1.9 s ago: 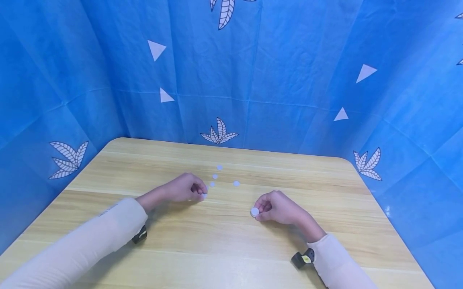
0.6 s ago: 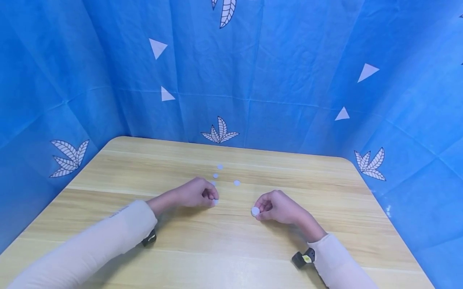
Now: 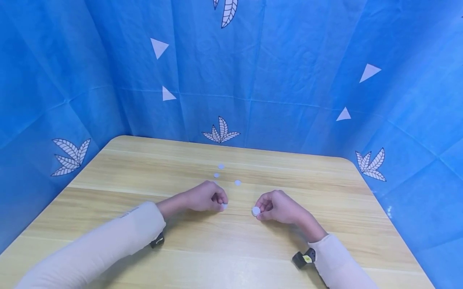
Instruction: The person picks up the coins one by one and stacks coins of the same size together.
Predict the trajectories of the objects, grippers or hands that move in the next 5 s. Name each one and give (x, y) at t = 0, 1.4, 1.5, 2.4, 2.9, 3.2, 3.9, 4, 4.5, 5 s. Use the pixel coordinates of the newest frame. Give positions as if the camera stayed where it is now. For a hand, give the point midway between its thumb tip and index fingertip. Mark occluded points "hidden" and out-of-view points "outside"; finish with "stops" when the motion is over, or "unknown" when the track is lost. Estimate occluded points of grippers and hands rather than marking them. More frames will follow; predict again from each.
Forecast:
small silver coin: (225, 206) (232, 208) stops
left hand: (222, 208) (229, 210) stops
right hand: (255, 216) (255, 217) (254, 217) (255, 217) (257, 212) (258, 207) (252, 192) (250, 191) (244, 187) (240, 183)

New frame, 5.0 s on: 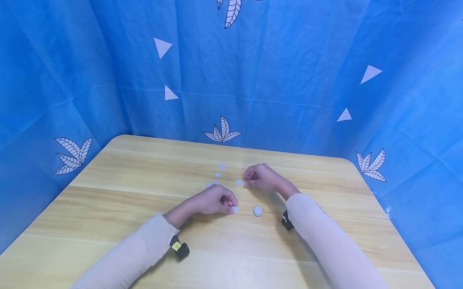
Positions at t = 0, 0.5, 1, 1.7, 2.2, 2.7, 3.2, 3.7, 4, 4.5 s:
small silver coin: (239, 182) (239, 182) (239, 182) (239, 182) (240, 182) (242, 180) (243, 181) (245, 185) (247, 190) (246, 199)
right hand: (241, 183) (238, 181) (237, 182) (238, 184) (239, 183) (241, 180) (241, 180) (243, 183) (244, 189) (242, 197)

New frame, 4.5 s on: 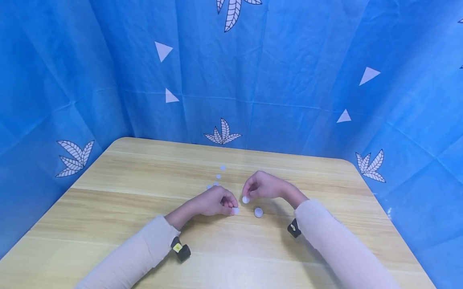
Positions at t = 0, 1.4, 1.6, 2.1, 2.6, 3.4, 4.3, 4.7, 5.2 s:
small silver coin: (246, 200) (240, 209) (239, 208) stops
left hand: (232, 212) (232, 212) (231, 212) (231, 212) (231, 212) (230, 212) (230, 212) (227, 208) (222, 192)
right hand: (243, 198) (238, 207) (238, 207) (237, 208) (236, 209) (235, 212) stops

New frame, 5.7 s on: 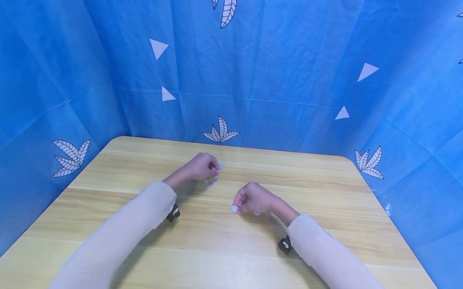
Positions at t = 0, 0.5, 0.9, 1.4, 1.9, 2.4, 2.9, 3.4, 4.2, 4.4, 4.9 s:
small silver coin: (221, 166) (221, 166) (221, 166) (222, 167) (221, 167) (221, 166) (221, 166) (217, 164) (221, 171) (223, 174) (221, 178)
left hand: (214, 173) (214, 168) (217, 167) (218, 168) (218, 167) (218, 166) (217, 165) (213, 163) (217, 170) (218, 172) (216, 176)

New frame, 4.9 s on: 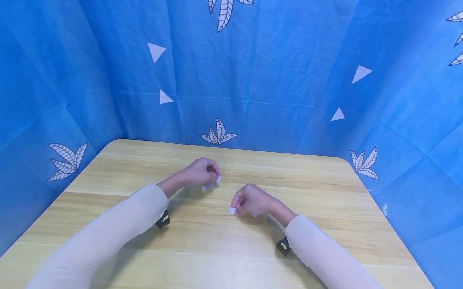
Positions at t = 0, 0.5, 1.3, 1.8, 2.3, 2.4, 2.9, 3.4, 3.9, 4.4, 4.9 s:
small silver coin: (218, 179) (218, 185) (220, 197) (224, 205) (227, 208) (228, 208) (229, 210) (230, 211) hidden hidden hidden
left hand: (214, 177) (214, 184) (217, 196) (219, 204) (222, 208) (223, 208) (226, 209) (227, 209) (226, 209) (223, 213) (225, 213)

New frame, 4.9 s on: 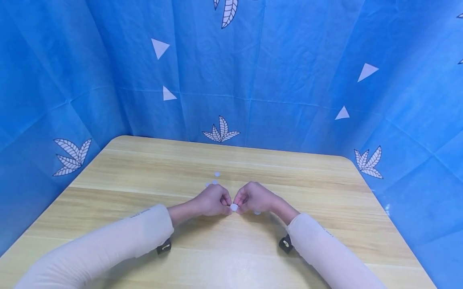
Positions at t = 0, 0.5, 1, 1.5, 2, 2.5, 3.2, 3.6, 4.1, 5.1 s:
small silver coin: (208, 185) (208, 185) (208, 185) (208, 185) (208, 185) (208, 185) (208, 185) (208, 187) (209, 193) (212, 204)
left hand: (227, 211) (228, 211) (228, 211) (223, 202) (212, 192) (204, 187) (205, 187) (204, 188) (205, 194) (208, 206)

